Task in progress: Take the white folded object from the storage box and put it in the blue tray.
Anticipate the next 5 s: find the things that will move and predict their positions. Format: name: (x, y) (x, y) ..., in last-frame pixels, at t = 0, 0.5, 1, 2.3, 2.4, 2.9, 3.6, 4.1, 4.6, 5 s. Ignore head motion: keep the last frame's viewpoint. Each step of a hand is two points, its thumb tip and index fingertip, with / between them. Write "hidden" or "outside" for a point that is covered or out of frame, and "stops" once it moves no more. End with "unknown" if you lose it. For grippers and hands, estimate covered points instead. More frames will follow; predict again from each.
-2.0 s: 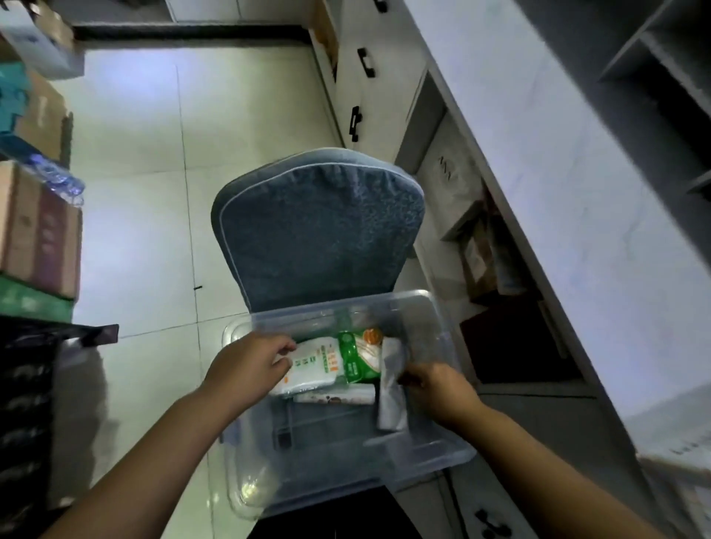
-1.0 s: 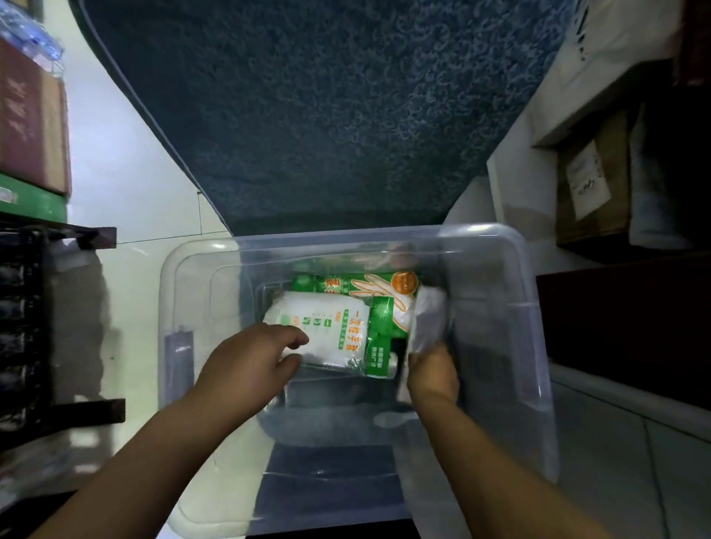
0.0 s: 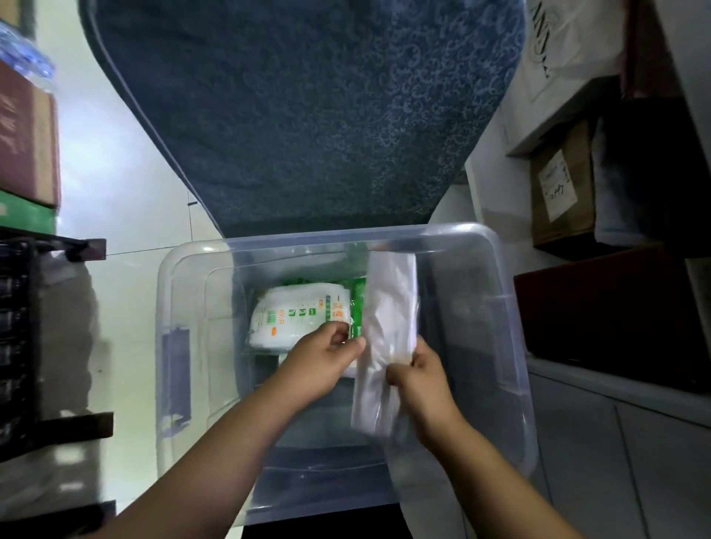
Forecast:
large folded bundle of white plastic bags: (387, 339) (256, 304) (253, 304) (236, 297) (236, 296) (251, 299) (218, 301) (218, 301) (371, 318) (548, 413)
small folded bundle of white plastic bags: hidden hidden hidden (301, 300) (301, 300) (301, 300) (306, 310) (278, 286) hidden hidden
green and white disposable glove pack: (306, 317) (318, 318) (360, 308) (389, 364) (389, 364) hidden hidden hidden hidden hidden
green disposable glove pack: (367, 293) (367, 293) (367, 293) (300, 319) (297, 315) (390, 340) (423, 415) stops
left hand: (362, 338)/(358, 333) (246, 308)/(242, 306) (241, 307)/(239, 310) (224, 302)/(219, 304) (222, 302)/(217, 305) (235, 305)/(230, 312) (205, 301)/(199, 304) (187, 292)/(182, 298) (264, 250)/(322, 284) outside/(706, 471)
right hand: (382, 380)/(367, 345) (357, 329)/(368, 323) (389, 332)/(388, 322) (346, 318)/(343, 303) (344, 315)/(344, 298) (425, 345)/(434, 331) (338, 308)/(332, 286) (307, 298)/(313, 290) (352, 310)/(373, 276) outside

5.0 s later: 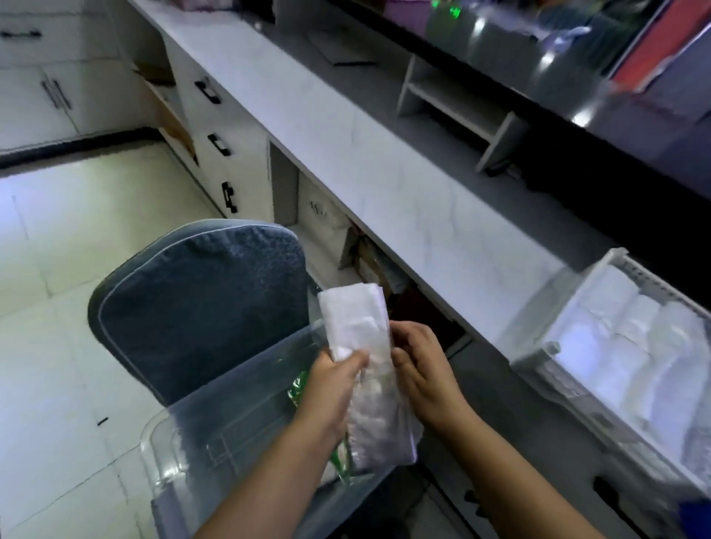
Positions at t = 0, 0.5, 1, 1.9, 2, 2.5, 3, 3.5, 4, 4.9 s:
large folded bundle of white plastic bags: (369, 372) (663, 462) outside outside outside outside outside outside outside outside
left hand: (374, 352)/(371, 347) (699, 431)/(691, 417) outside outside outside outside outside outside outside (669, 390)/(647, 387)
right hand: (393, 351)/(392, 323) (692, 483)/(703, 451) outside outside outside outside outside outside outside outside/(704, 362)

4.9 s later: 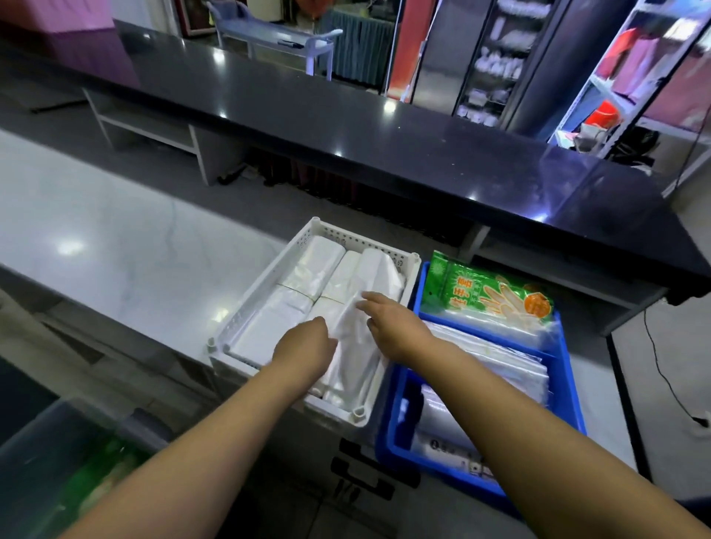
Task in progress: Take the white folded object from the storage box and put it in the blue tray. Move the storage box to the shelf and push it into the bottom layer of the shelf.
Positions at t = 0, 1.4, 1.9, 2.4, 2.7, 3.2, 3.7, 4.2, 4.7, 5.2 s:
clear plastic storage box: (72, 478) (72, 478) (72, 478) outside outside outside outside outside outside outside
green disposable glove pack: (100, 478) (100, 478) (100, 478) (77, 512) (92, 508) outside outside outside outside outside
left hand: (331, 334)/(320, 339) (77, 535)/outside outside outside outside outside outside outside outside outside
right hand: (370, 316)/(355, 297) (213, 505)/(217, 492) outside outside outside outside unknown

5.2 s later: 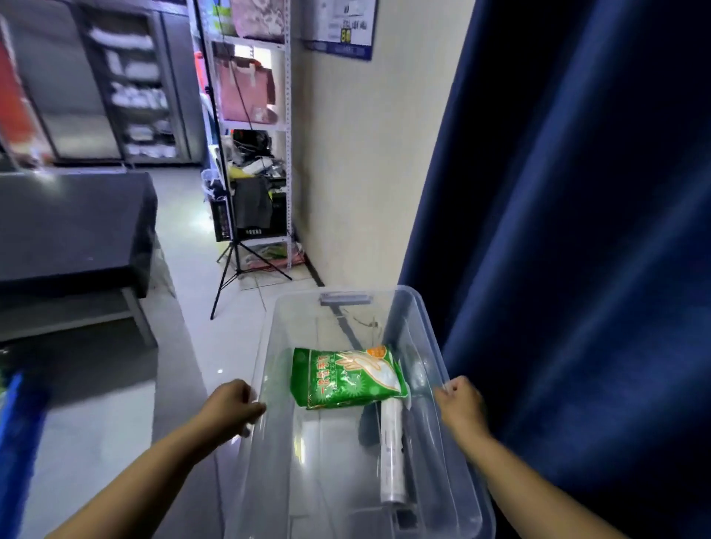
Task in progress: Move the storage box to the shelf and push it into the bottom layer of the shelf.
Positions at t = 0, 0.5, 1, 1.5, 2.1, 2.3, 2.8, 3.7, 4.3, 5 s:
clear plastic storage box: (355, 420) (313, 318) (276, 256) (242, 220) (169, 190) (146, 179) (111, 167) (123, 150) (152, 178) (172, 211)
green disposable glove pack: (349, 377) (297, 292) (263, 236) (229, 202) (153, 173) (128, 162) (92, 149) (112, 131) (148, 159) (170, 192)
white labelled roll of bags: (392, 450) (339, 353) (302, 292) (265, 248) (194, 215) (171, 204) (135, 189) (144, 171) (168, 196) (188, 224)
left hand: (258, 408)/(251, 410) (240, 309)/(237, 308) (220, 251)/(218, 249) (196, 217)/(196, 214) (121, 182)/(118, 176) (97, 168)/(92, 163) (65, 156)/(63, 151) (87, 137)/(85, 131) (125, 164)/(124, 165) (150, 203)/(147, 204)
right hand: (438, 393)/(446, 400) (363, 288)/(367, 291) (315, 234)/(318, 234) (268, 198)/(271, 194) (195, 170)/(196, 166) (172, 159)/(173, 156) (137, 150)/(138, 150) (144, 136)/(145, 136) (174, 165)/(173, 167) (192, 197)/(189, 198)

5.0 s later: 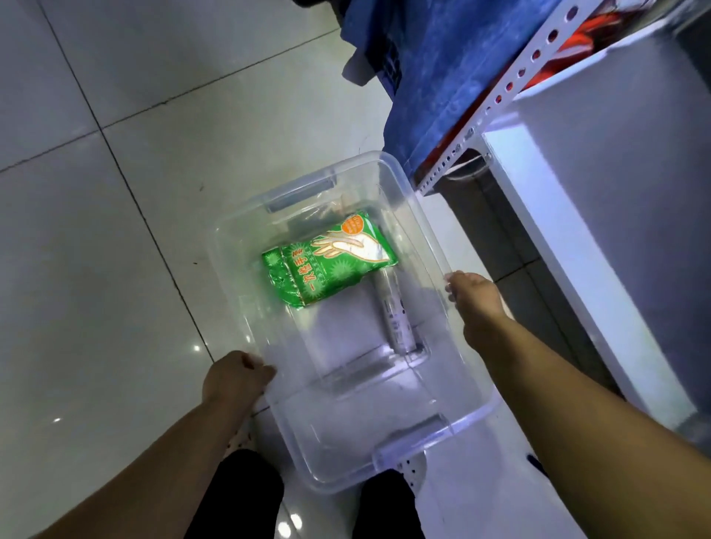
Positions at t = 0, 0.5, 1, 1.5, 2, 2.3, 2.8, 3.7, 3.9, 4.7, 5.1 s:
clear plastic storage box: (350, 322) (350, 315) (360, 312) stops
clear plastic box lid: outside outside outside outside outside (491, 325) (360, 289) (352, 298) (354, 293) (350, 294) (363, 317)
left hand: (273, 368)/(263, 377) (280, 365)/(257, 349) (435, 356)/(450, 345) (485, 445)/(535, 479) (438, 343)/(474, 355) (442, 269)/(406, 246) (259, 314)/(240, 288) (268, 331)/(231, 321) (310, 356)/(296, 289) (338, 370)/(350, 304) (320, 220)/(292, 159)
right hand: (451, 275)/(442, 286) (466, 301)/(475, 283) outside outside (643, 504)/(701, 524) (386, 515)/(439, 502) (294, 478)/(325, 442) (416, 424)/(461, 423) (410, 423)/(446, 434) (411, 426)/(446, 426) (358, 306)/(374, 272)

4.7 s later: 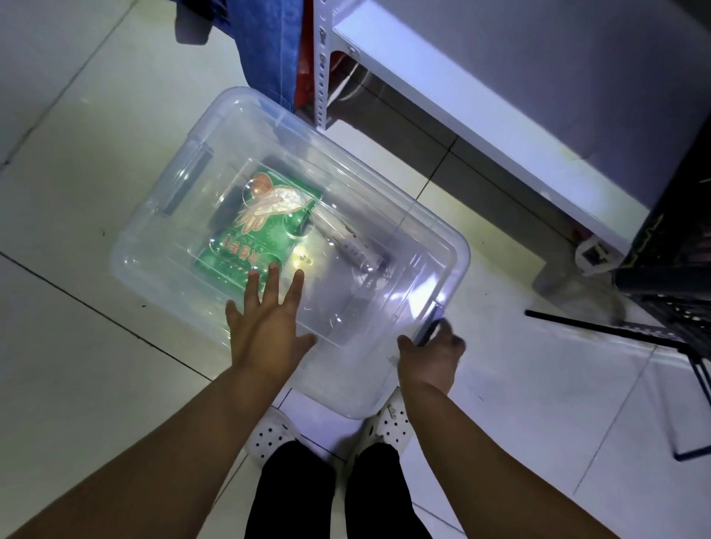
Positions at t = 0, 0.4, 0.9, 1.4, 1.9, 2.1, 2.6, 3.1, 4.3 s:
clear plastic storage box: (298, 256) (298, 256) (298, 256) (298, 256) (302, 282) (319, 306) (615, 276) outside outside
clear plastic box lid: (292, 250) (312, 263) (314, 264) (315, 261) (299, 282) (316, 306) (588, 275) outside outside
green disposable glove pack: (259, 230) (259, 230) (259, 230) (259, 230) (268, 240) (272, 243) (372, 131) (542, 46) hidden
white labelled roll of bags: (347, 239) (347, 239) (347, 239) (347, 239) (358, 258) (377, 274) (499, 251) (574, 209) hidden
left hand: (312, 322)/(290, 258) (218, 193)/(155, 145) (200, 178)/(156, 154) (195, 237)/(135, 211) (218, 325)/(213, 331) (187, 323)/(185, 340) (222, 168)/(201, 184) outside outside
right hand: (402, 334)/(432, 318) (300, 256)/(298, 216) (311, 262)/(298, 224) (381, 229)/(371, 198) (425, 241)/(438, 235) (479, 251)/(497, 257) outside outside outside

